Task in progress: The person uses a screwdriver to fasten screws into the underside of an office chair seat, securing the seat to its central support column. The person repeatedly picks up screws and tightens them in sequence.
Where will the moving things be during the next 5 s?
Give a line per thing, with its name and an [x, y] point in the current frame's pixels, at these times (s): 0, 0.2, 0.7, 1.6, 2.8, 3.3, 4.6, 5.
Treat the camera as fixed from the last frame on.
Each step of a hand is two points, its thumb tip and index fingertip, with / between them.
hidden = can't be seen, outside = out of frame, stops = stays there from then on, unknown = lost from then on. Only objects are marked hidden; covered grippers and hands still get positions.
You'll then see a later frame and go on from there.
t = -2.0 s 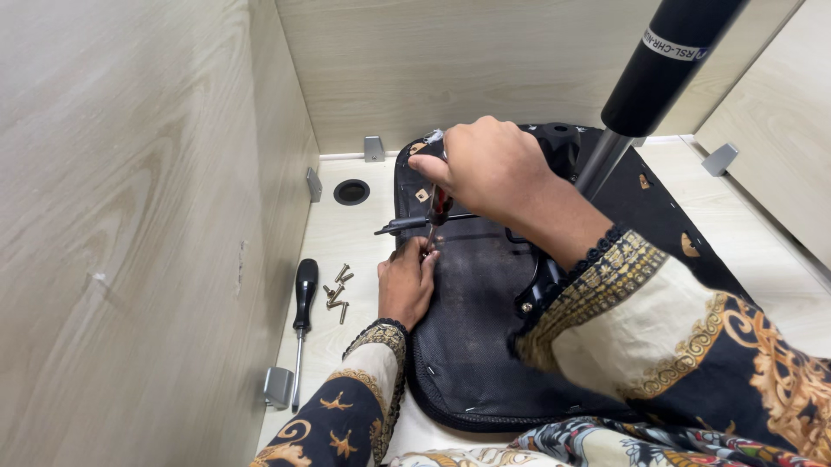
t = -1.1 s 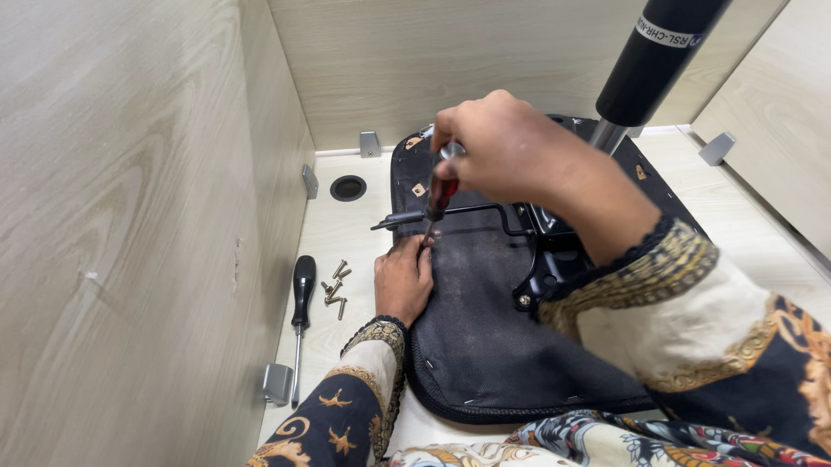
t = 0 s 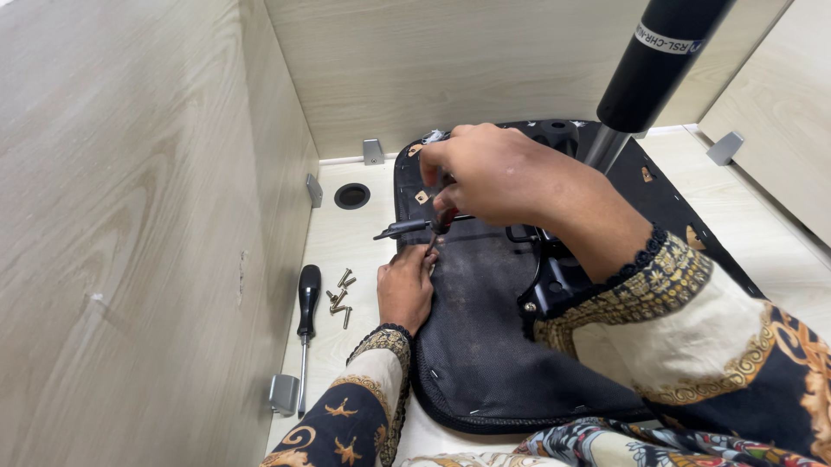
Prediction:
red-handled screwdriver: [444, 218] [435, 215] [448, 215] [429, 208] [445, 210] [433, 209] [427, 210] [436, 211]
right hand: [441, 202]/[438, 178] [440, 197]/[432, 182] [408, 186]/[430, 150] [429, 192]/[419, 167] [445, 197]/[432, 173] [413, 186]/[447, 167] [390, 178]/[443, 176] [446, 207]/[432, 184]

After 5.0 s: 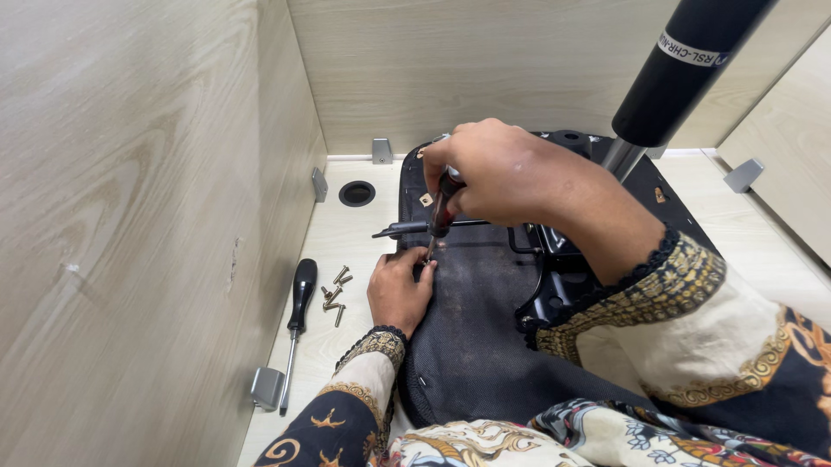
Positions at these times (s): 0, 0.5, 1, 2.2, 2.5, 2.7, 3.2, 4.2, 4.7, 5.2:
right hand: [452, 210]/[439, 185] [440, 206]/[447, 162] [417, 184]/[458, 190] [429, 201]/[445, 180] [416, 196]/[451, 165] [443, 224]/[428, 193] [419, 193]/[461, 155] [425, 181]/[443, 153] [453, 197]/[457, 177] [466, 194]/[453, 173]

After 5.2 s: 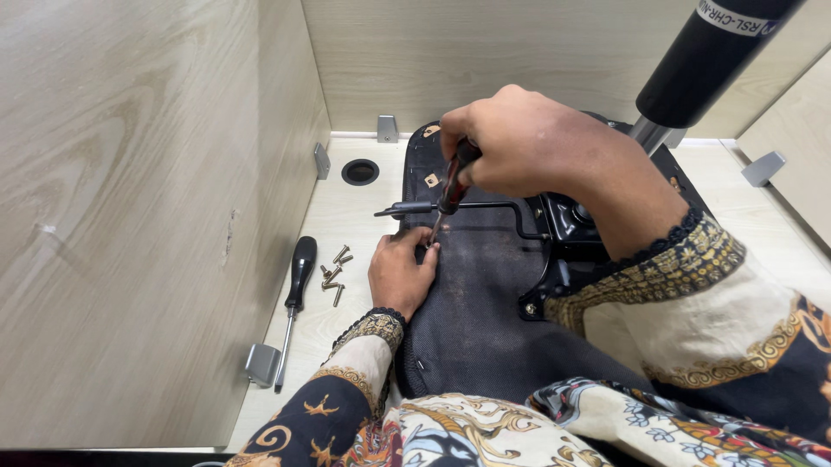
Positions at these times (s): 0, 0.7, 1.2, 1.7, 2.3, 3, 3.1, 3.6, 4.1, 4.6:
right hand: [474, 172]/[461, 150] [442, 145]/[479, 146] [453, 156]/[489, 145] [470, 167]/[470, 140] [450, 145]/[497, 160] [447, 159]/[492, 145] [448, 181]/[460, 129] [444, 151]/[481, 143] [450, 139]/[501, 167] [447, 148]/[488, 157]

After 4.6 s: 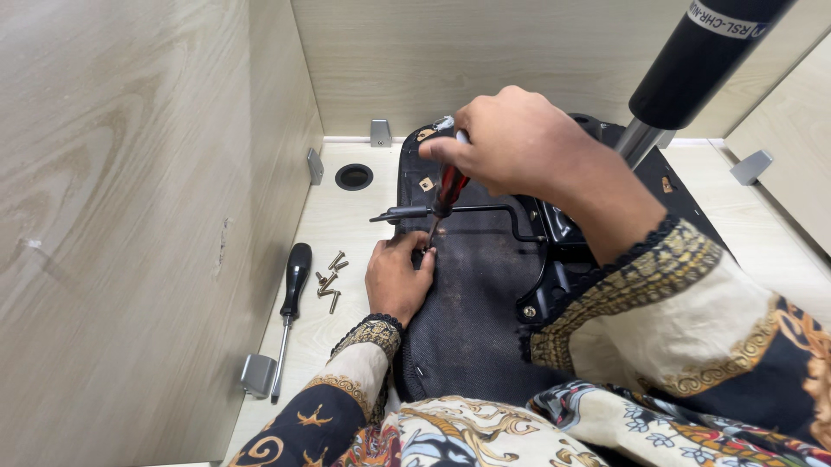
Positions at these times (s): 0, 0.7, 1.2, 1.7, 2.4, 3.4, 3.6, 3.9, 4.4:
right hand: [441, 153]/[482, 160] [453, 156]/[456, 124] [448, 147]/[486, 142] [449, 140]/[502, 169] [451, 175]/[446, 141] [447, 146]/[503, 180] [449, 184]/[454, 143] [447, 161]/[492, 170] [454, 173]/[487, 166]

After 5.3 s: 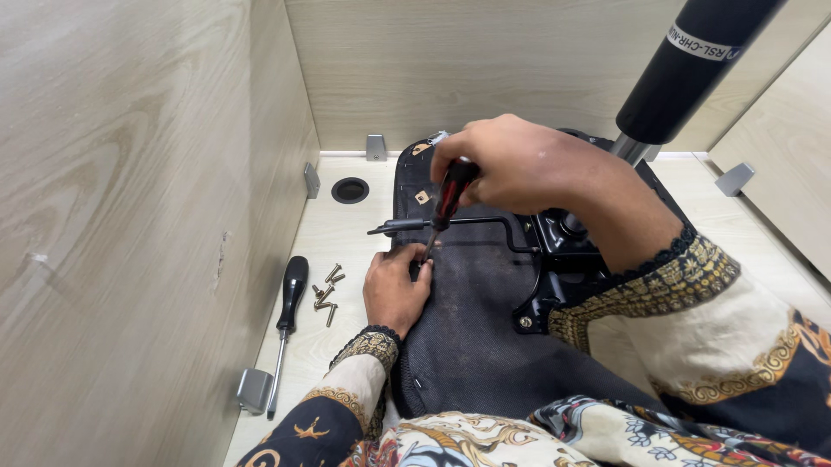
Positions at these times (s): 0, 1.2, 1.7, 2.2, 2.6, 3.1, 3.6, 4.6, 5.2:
right hand: [453, 203]/[439, 178] [467, 196]/[445, 174] [465, 192]/[434, 182] [457, 175]/[451, 161] [446, 159]/[485, 158] [449, 155]/[488, 174] [458, 181]/[442, 165] [460, 196]/[445, 167] [457, 190]/[440, 163]

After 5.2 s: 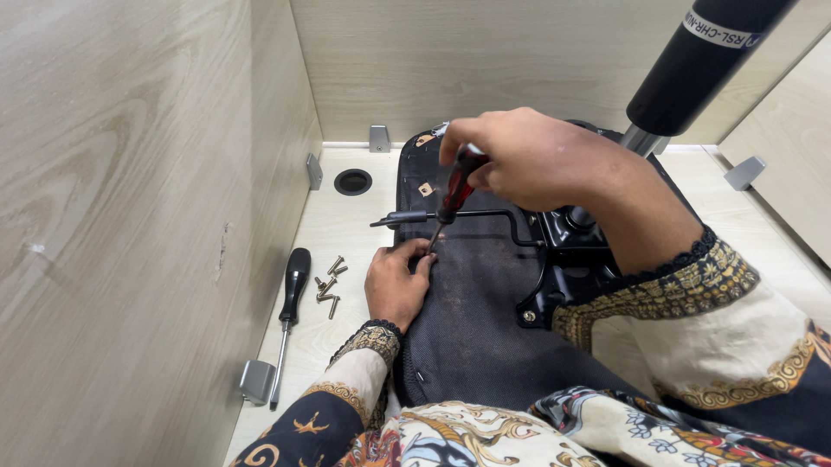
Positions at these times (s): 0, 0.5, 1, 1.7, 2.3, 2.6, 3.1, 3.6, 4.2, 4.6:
right hand: [460, 181]/[443, 154] [446, 156]/[476, 158] [447, 167]/[481, 159] [463, 160]/[479, 149] [464, 179]/[450, 153] [436, 153]/[495, 166] [455, 187]/[448, 153] [433, 150]/[479, 166] [422, 177]/[480, 175] [453, 197]/[435, 156]

